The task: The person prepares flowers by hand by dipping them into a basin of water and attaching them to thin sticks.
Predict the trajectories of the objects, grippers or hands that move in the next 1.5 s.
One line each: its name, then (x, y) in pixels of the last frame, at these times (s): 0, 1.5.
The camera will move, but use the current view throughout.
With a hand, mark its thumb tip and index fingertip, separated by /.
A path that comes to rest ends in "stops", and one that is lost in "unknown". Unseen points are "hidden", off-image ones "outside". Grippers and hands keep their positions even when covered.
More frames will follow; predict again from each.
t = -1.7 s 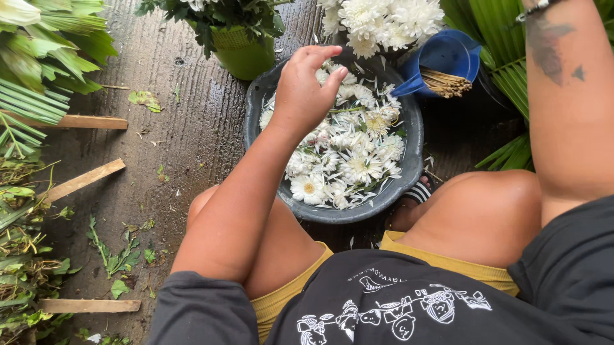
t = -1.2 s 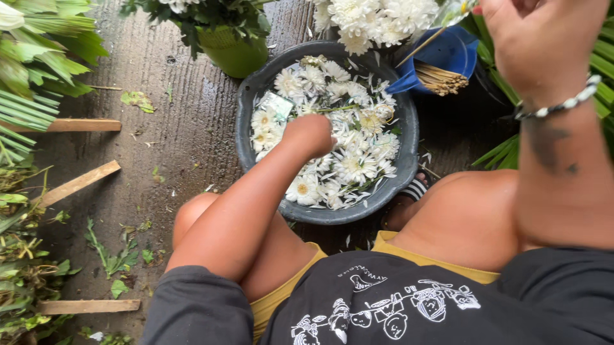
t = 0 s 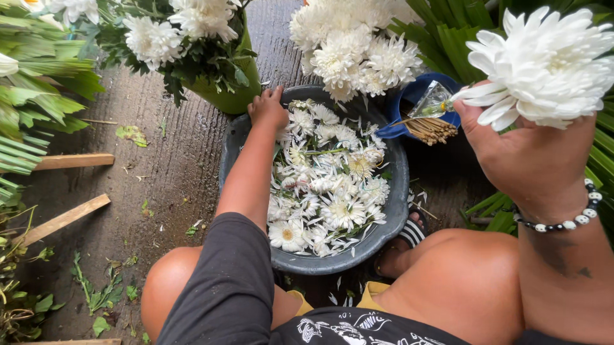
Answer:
large white chrysanthemum on a thin stick: (532, 72) (554, 72)
left hand: (285, 110)/(280, 88) (325, 94)/(321, 88)
right hand: (478, 90)/(525, 47) (494, 96)/(503, 88)

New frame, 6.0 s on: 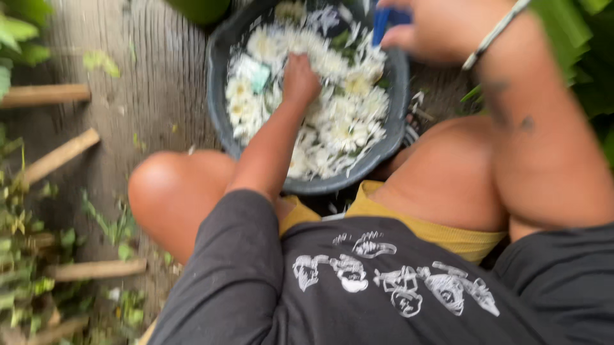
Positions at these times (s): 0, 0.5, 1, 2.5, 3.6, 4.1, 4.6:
white chrysanthemum with leafy stem: hidden hidden outside (286, 72) outside (288, 84) (277, 23)
left hand: (307, 86)/(305, 68) (314, 64)/(311, 65) (304, 10)/(299, 7) (267, 60)/(282, 63) (253, 67)/(279, 65) (254, 65)/(283, 55) (250, 67)/(280, 52)

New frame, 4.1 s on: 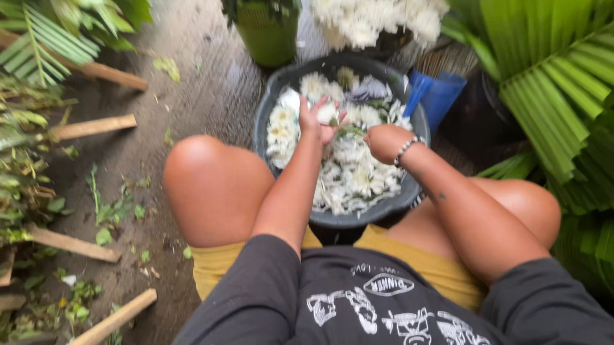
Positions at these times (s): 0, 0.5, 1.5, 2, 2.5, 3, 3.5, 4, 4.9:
white chrysanthemum with leafy stem: (330, 117) (341, 65) (337, 96) (333, 85) (360, 42) (380, 17) (395, 61) (396, 61) (375, 60)
left hand: (302, 97)/(327, 99) (304, 94)/(329, 93) (307, 88)/(333, 96) (304, 88)/(329, 85) (319, 73)/(342, 73) (383, 58)/(385, 45) (394, 103)/(396, 91) (393, 102)/(390, 94) (387, 97)/(375, 92)
right hand: (367, 127)/(374, 134) (377, 106)/(382, 121) (373, 117)/(381, 126) (368, 116)/(374, 129) (382, 96)/(385, 111) (381, 93)/(389, 90) (410, 63)/(415, 64) (413, 67)/(416, 75) (399, 77)/(406, 79)

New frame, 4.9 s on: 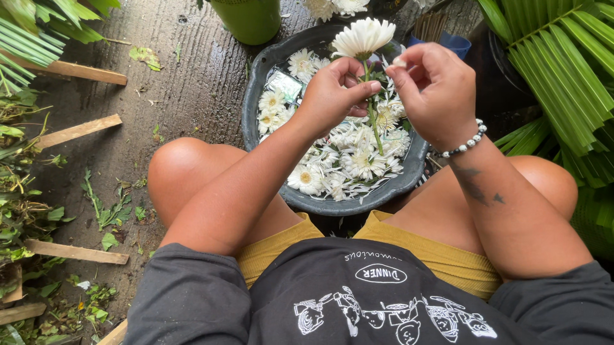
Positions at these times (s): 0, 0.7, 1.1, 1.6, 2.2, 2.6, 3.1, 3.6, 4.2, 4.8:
white chrysanthemum with leafy stem: (364, 46) (375, 54) (379, 59) (371, 53) (377, 57) (366, 38) (329, 43) (417, 78) (569, 142) (565, 155)
left hand: (380, 87)/(365, 81) (386, 96)/(370, 92) (388, 100)/(372, 95) (353, 89)/(349, 86) (352, 91)/(351, 85) (359, 75)/(352, 67) (355, 64)/(357, 54) (354, 83)/(350, 68) (335, 167)/(347, 144) (326, 148)/(322, 144)
right hand: (391, 67)/(399, 68) (405, 70)/(407, 64) (395, 68)/(403, 74) (383, 140)/(385, 127) (380, 76)/(391, 75) (378, 135)/(368, 112) (379, 125)/(376, 108) (395, 99)/(401, 96) (434, 125)/(449, 128) (425, 142)/(436, 139)

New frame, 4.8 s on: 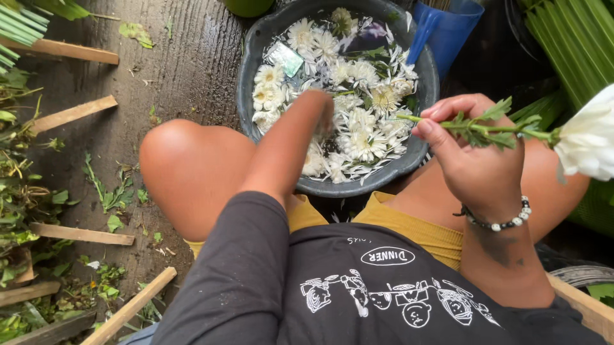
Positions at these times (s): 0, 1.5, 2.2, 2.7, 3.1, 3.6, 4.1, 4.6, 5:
white chrysanthemum with leafy stem: (576, 136) (501, 72) (457, 44) (502, 37) (474, 37) (468, 38) (494, 26) (482, 24) (433, 27)
small clear plastic wrapper: hidden (349, 72) (390, 81) (374, 88) (388, 90) (383, 88) (398, 84) hidden hidden
left hand: (323, 128)/(319, 124) (355, 87)/(353, 73) (378, 69)/(376, 71) (385, 72)/(389, 73) (390, 77)/(391, 83) (386, 56)/(382, 70) (396, 66)/(395, 59) (339, 118)/(334, 109) (322, 128)/(314, 123)
right hand: (422, 123)/(434, 120) (407, 111)/(401, 108) (395, 94)/(393, 106) (417, 80)/(404, 72) (396, 90)/(399, 91) (406, 88)/(402, 94) (412, 89)/(421, 82) (426, 92)/(427, 92) (403, 101)/(404, 93)

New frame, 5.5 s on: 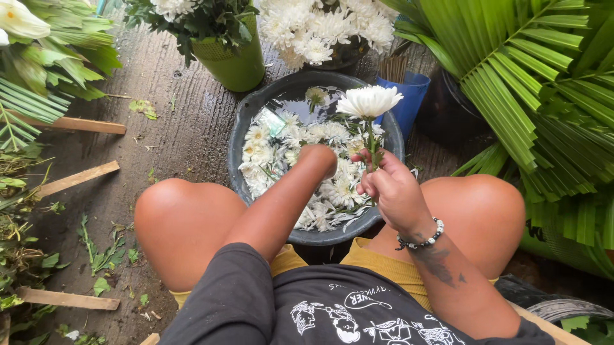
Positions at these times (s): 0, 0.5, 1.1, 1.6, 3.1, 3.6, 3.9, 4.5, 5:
white chrysanthemum with leafy stem: (369, 108) (374, 112) (413, 48) (428, 76) hidden hidden hidden (488, 53) (414, 55)
left hand: (322, 175)/(320, 168) (323, 157)/(319, 154) (317, 129)/(317, 135) (333, 134)/(331, 136) (314, 166)/(314, 158) (310, 191)/(306, 189) (318, 146)/(310, 154) (276, 116)/(280, 105) (299, 88)/(301, 95)
right hand: (369, 178)/(359, 155) (356, 177)/(348, 158) (351, 97)/(357, 94) (353, 110)/(360, 107) unknown

